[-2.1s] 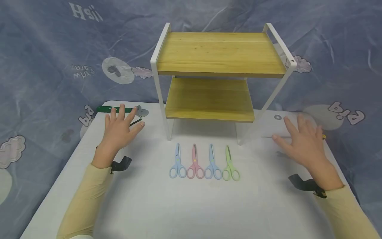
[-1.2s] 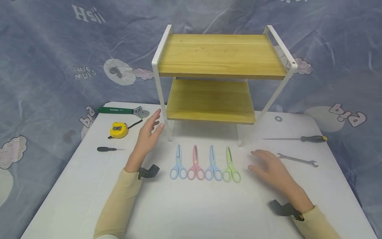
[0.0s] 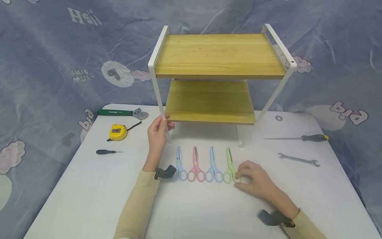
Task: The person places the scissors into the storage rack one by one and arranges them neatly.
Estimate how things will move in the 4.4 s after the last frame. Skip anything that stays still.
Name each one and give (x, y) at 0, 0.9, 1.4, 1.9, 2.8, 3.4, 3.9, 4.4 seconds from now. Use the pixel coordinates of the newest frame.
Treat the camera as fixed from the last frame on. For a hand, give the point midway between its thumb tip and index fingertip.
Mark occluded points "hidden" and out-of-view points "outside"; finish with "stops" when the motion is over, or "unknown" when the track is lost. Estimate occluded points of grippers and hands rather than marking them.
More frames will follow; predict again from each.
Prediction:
right hand: (240, 182) (247, 176) (244, 180) (244, 181) stops

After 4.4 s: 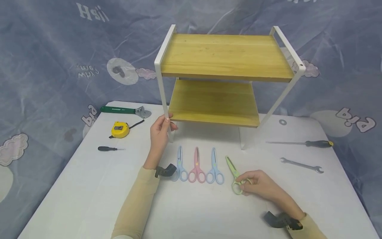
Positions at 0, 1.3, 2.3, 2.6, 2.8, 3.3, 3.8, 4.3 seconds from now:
green scissors: (236, 175) (237, 174) (251, 138) (251, 104) (232, 85) (198, 58) (183, 60) (179, 59)
right hand: (243, 185) (242, 186) (260, 159) (262, 123) (238, 100) (197, 67) (180, 68) (177, 63)

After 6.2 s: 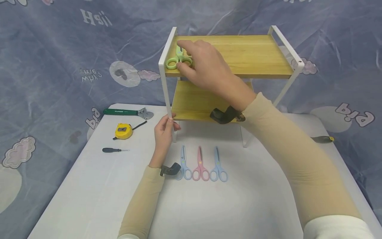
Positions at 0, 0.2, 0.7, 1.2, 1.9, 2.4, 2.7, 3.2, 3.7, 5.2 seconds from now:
light blue scissors: (218, 166) (218, 166) (218, 166) (218, 166) (218, 166) (218, 166) (218, 166) (222, 168) (225, 165) (225, 170)
right hand: (182, 55) (186, 60) (215, 118) (228, 157) (232, 173) (227, 179) (229, 182) (233, 185) (234, 178) (234, 177)

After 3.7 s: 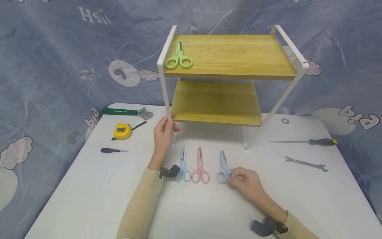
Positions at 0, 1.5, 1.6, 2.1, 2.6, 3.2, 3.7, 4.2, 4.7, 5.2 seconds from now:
light blue scissors: (225, 167) (225, 173) (226, 173) (225, 173) (232, 166) (240, 141) (243, 117) (232, 83) (221, 60) (209, 57)
right hand: (234, 181) (235, 180) (236, 181) (233, 184) (237, 179) (247, 154) (252, 130) (239, 97) (222, 69) (209, 65)

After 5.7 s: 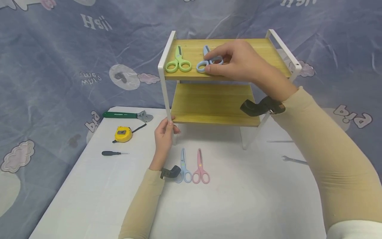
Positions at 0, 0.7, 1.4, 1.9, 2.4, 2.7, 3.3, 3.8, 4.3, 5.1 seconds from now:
right hand: (209, 65) (206, 65) (205, 66) (206, 66) (209, 61) (214, 78) (226, 133) (229, 158) (221, 171) (207, 184)

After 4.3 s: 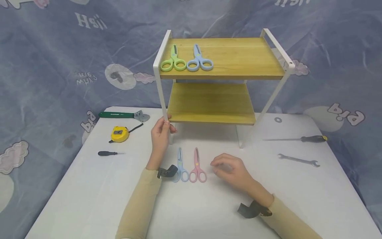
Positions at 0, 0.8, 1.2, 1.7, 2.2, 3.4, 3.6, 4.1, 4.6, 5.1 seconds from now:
pink scissors: (197, 167) (197, 167) (197, 167) (197, 166) (202, 166) (202, 173) (201, 174) (202, 176) (202, 173) (209, 162)
right hand: (217, 169) (204, 183) (205, 183) (208, 178) (212, 180) (209, 175) (209, 178) (207, 184) (210, 179) (211, 170)

